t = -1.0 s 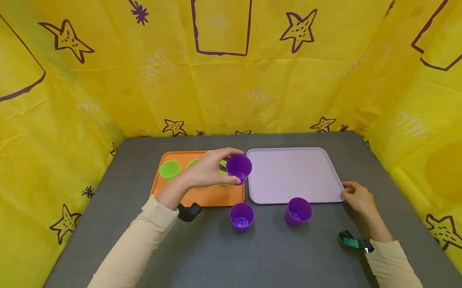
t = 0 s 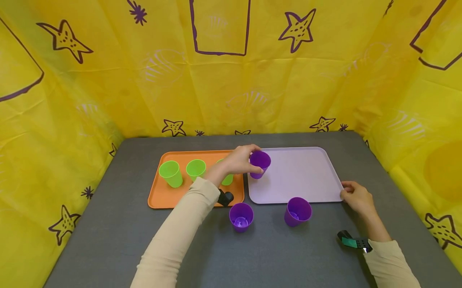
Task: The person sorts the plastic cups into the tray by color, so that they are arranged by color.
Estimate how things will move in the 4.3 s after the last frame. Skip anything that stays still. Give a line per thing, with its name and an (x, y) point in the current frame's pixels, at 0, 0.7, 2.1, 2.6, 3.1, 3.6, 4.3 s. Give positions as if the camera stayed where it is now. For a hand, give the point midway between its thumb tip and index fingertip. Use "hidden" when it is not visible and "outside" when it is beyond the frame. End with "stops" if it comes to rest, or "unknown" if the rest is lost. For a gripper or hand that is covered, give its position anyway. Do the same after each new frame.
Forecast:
left hand: (260, 162) (267, 164) (266, 158) (265, 167) (258, 187) (250, 199) (243, 215)

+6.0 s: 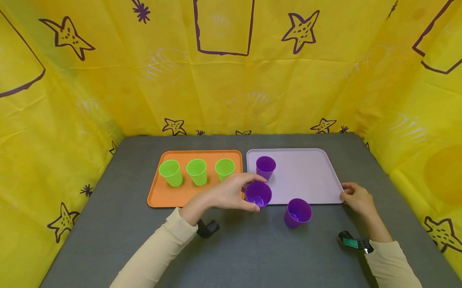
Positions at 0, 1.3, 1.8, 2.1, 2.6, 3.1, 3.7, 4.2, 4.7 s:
purple plastic cup: (258, 195) (293, 164) (298, 164) (298, 165) (299, 167) (299, 169) (298, 169) stops
left hand: (260, 197) (296, 161) (301, 161) (300, 161) (301, 162) (301, 165) (299, 165) (298, 165) (304, 159)

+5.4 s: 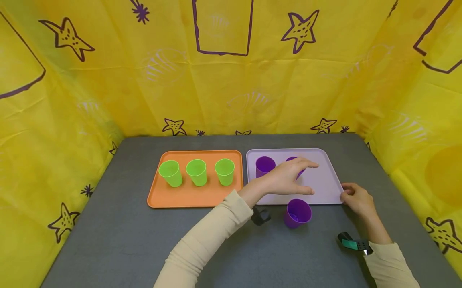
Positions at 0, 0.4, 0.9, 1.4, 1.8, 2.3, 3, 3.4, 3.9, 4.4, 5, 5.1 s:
purple plastic cup: (297, 214) (297, 214) (297, 214) (298, 212) (299, 212) (307, 207) (324, 189) (328, 179) (331, 171) stops
left hand: (316, 179) (311, 206) (304, 215) (301, 215) (302, 214) (310, 209) (329, 189) (332, 178) (333, 171) (333, 171) (330, 169) (329, 168)

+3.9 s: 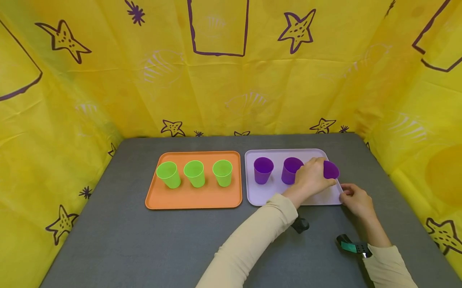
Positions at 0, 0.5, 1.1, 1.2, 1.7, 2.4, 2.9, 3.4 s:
left hand: (331, 171) (331, 172) (329, 169) (328, 169) (328, 167) (330, 164) (330, 165) (306, 186)

